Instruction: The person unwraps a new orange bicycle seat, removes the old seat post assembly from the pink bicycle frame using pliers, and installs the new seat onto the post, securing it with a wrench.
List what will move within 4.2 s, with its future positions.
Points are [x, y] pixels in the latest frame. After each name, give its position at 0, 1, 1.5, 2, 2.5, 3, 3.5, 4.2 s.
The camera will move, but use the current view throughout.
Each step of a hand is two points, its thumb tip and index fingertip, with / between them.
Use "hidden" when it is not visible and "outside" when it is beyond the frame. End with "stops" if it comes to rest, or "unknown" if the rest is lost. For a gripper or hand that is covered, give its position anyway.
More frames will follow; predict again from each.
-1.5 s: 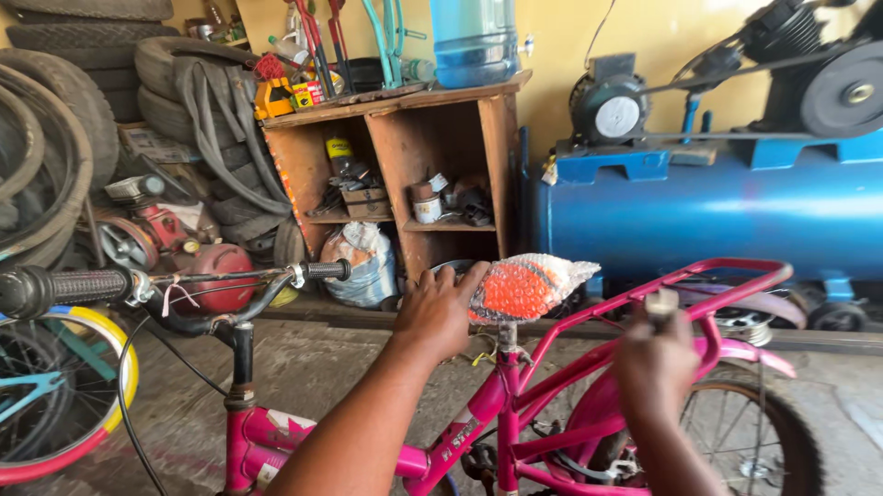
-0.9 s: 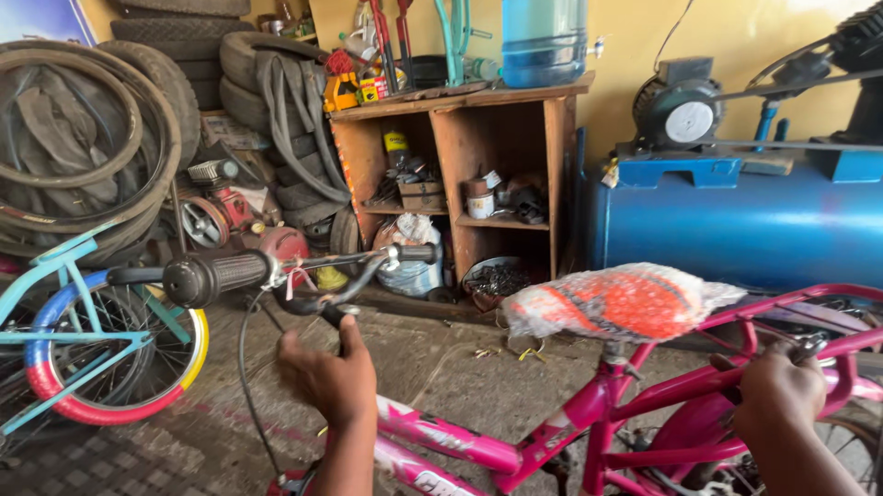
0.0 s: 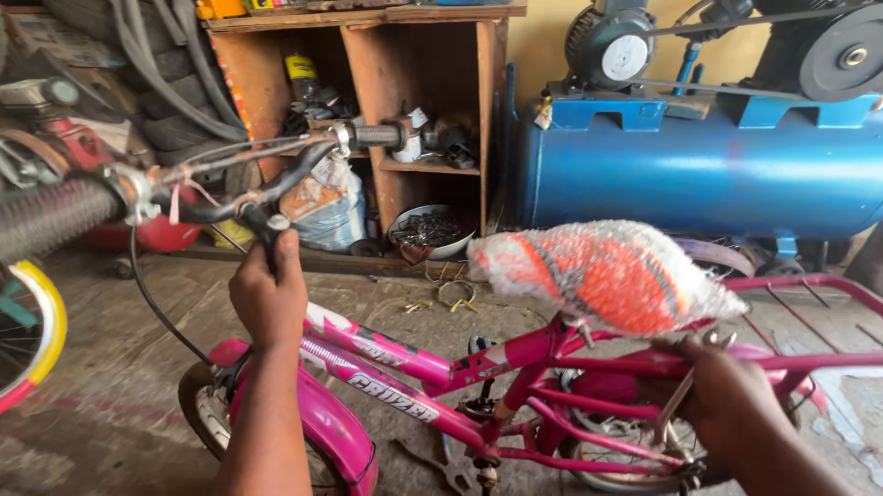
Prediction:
pink bicycle: [504, 400] [505, 384] [421, 366] [400, 343] [283, 367] [147, 422] [121, 466] [193, 399]
orange seat in bubble wrap: [607, 278] [607, 278] [468, 246] [35, 334] stops
steel wrench: [679, 397] [850, 371] [775, 407] [656, 350] [476, 423] [266, 489] [291, 447] [232, 417]
left hand: [293, 231]/[288, 238] [464, 323]/[445, 298] [522, 276]/[493, 264] [555, 339]/[529, 322] [450, 459]/[433, 373] outside outside outside
right hand: [684, 340]/[657, 346] outside [750, 335]/[727, 351] [666, 294]/[659, 297] [471, 358]/[459, 380] outside [242, 397]/[242, 416] [206, 424]/[225, 437]

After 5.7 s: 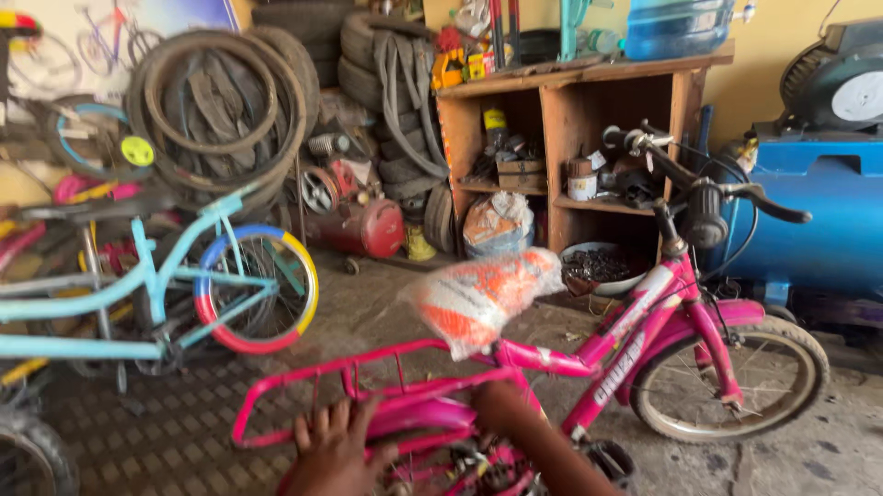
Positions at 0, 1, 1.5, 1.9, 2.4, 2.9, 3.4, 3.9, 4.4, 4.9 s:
pink bicycle: [531, 393] [513, 384] [483, 392] [481, 386] [466, 393] [457, 382] stops
orange seat in bubble wrap: [480, 293] [480, 293] [480, 293] [480, 293] [480, 293] [434, 279] [436, 274] [423, 281] stops
steel wrench: hidden [566, 345] [508, 332] [499, 304] [491, 353] [481, 311] [438, 327] stops
left hand: [397, 446]/[377, 389] [395, 384]/[358, 386] [370, 400]/[336, 397] [364, 397]/[335, 390] [328, 386]/[291, 364] [395, 310]/[401, 272] [401, 313]/[401, 268] [418, 303]/[415, 296] stops
right hand: [480, 418]/[482, 408] [548, 336]/[542, 334] [492, 322]/[485, 333] [488, 299]/[473, 304] [482, 351]/[480, 353] [484, 346]/[490, 341] [452, 334]/[448, 330] [441, 325]/[437, 333] [444, 339]/[440, 335] [440, 322]/[436, 316]

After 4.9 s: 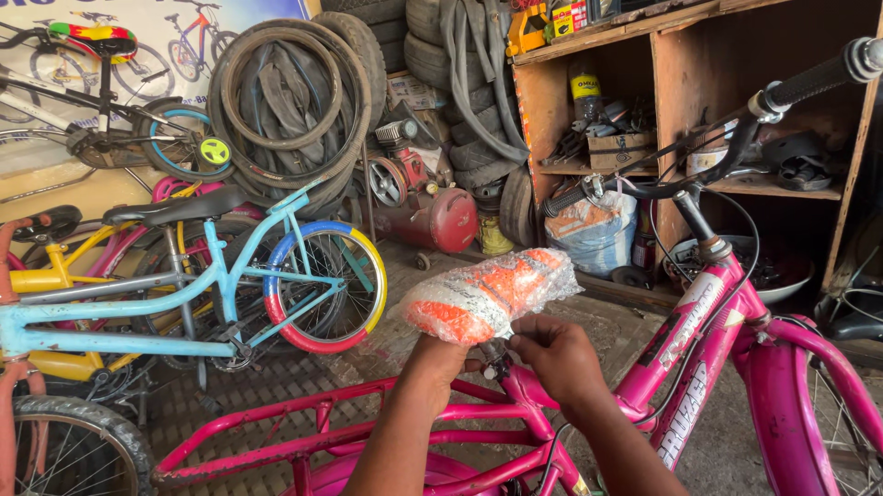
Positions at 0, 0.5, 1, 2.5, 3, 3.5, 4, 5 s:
pink bicycle: [538, 427] [539, 436] [549, 436] [535, 446] [551, 435] [546, 428] [542, 426] [543, 434]
orange seat in bubble wrap: [487, 295] [489, 298] [495, 299] [493, 299] [491, 297] [495, 297] [491, 300] [506, 299]
steel wrench: [510, 350] [529, 405] [483, 360] [512, 356] [521, 341] [525, 328] [527, 344] [523, 341]
left hand: [482, 317]/[483, 311] [483, 315]/[484, 312] [482, 313]/[483, 310] [488, 312]/[485, 310] [485, 313]/[483, 313] [482, 316]/[475, 309] [451, 345]/[411, 287] [498, 359]/[480, 299]
right hand: [514, 343]/[509, 335] [503, 339]/[499, 343] [486, 368]/[467, 377] [524, 368]/[522, 380] [536, 350]/[536, 366] [536, 331]/[543, 334] [531, 360]/[540, 367] [543, 348]/[550, 359]

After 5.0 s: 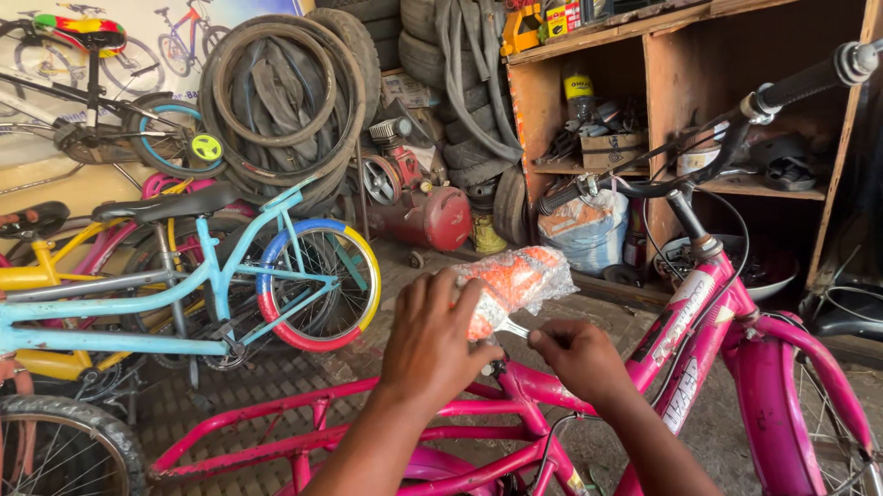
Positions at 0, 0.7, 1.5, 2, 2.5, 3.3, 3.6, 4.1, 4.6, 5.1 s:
pink bicycle: [535, 420] [566, 412] [542, 412] [536, 418] [541, 398] [537, 425] [541, 415] [542, 423] [532, 434] [538, 436]
orange seat in bubble wrap: [499, 287] [514, 274] [514, 275] [513, 273] [517, 269] [513, 273] [513, 276] [511, 280] [482, 296] [482, 296]
steel wrench: [516, 329] [498, 336] [525, 317] [512, 326] [522, 305] [506, 326] [515, 321] [511, 330] [503, 347] [510, 346]
left hand: [491, 345]/[474, 287] [484, 315]/[478, 277] [480, 312]/[478, 279] [479, 305]/[480, 280] [475, 289]/[483, 275] [475, 296]/[479, 282] [470, 295]/[477, 279] [472, 302]/[478, 281] [455, 419]/[400, 417] [454, 421]/[409, 412]
right hand: [535, 336]/[543, 346] [504, 353]/[485, 371] [535, 323]/[545, 320] [524, 342]/[518, 358] [539, 312]/[542, 318] [518, 341]/[506, 367] [532, 330]/[536, 352] [519, 343]/[512, 360] [514, 358]/[494, 370] [523, 359]/[519, 368]

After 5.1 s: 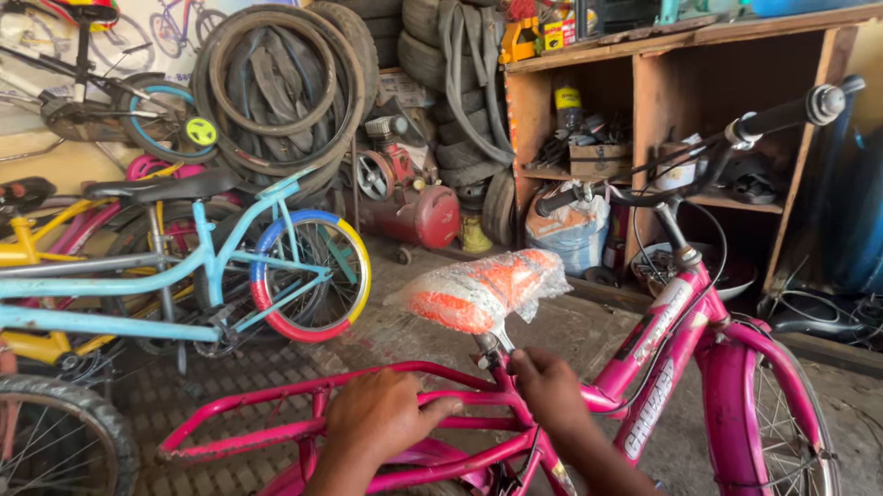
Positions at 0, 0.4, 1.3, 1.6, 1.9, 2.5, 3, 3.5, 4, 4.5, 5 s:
pink bicycle: [527, 427] [522, 413] [504, 441] [512, 421] [514, 423] [504, 444] [516, 419] [517, 431] [519, 423] [517, 421] [523, 432]
steel wrench: [505, 342] [528, 322] [502, 348] [529, 328] [534, 324] [508, 350] [539, 320] [516, 339] [538, 327] [530, 330] [516, 343]
left hand: [455, 408]/[410, 400] [459, 412]/[417, 403] [459, 413]/[417, 407] [461, 412]/[422, 401] [464, 413]/[430, 396] [453, 413]/[428, 400] [457, 418]/[432, 397] [455, 413]/[423, 403] [456, 415]/[425, 409] [454, 415]/[424, 407] [450, 413]/[417, 407]
right hand: [517, 354]/[512, 363] [543, 318]/[546, 323] [504, 360]/[487, 374] [535, 334]/[535, 343] [530, 333]/[539, 347] [514, 355]/[499, 377] [536, 326]/[548, 334] [515, 339]/[513, 366] [536, 329]/[554, 351] [533, 338]/[554, 360] [520, 356]/[520, 377]

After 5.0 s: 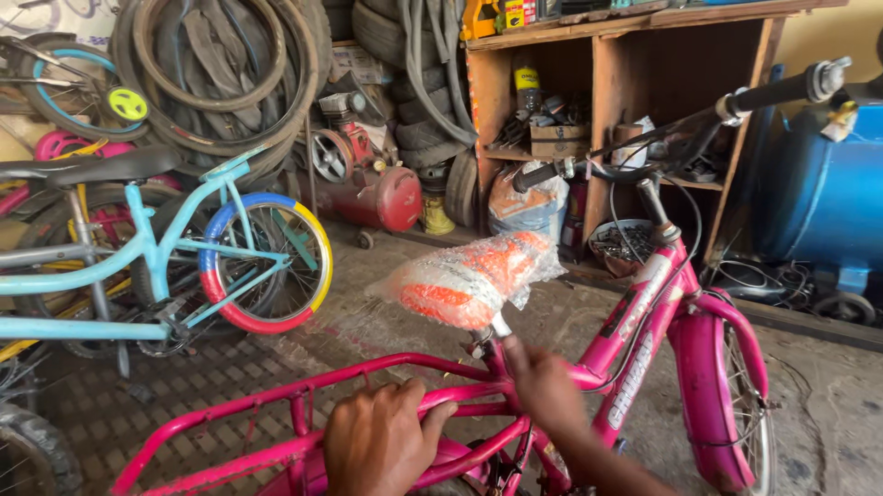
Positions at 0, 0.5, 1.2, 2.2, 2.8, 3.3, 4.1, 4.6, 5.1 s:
pink bicycle: [524, 417] [521, 408] [519, 418] [507, 406] stops
steel wrench: [502, 328] [508, 311] [516, 315] [499, 322] [516, 302] [511, 307] [502, 317] [512, 301] [503, 319]
right hand: [509, 341]/[506, 362] [510, 317]/[528, 333] [515, 321]/[526, 330] [506, 329]/[515, 365] [517, 307]/[537, 318] [511, 313]/[532, 322] [509, 319]/[516, 340] [511, 310]/[533, 331] [513, 320]/[522, 350]

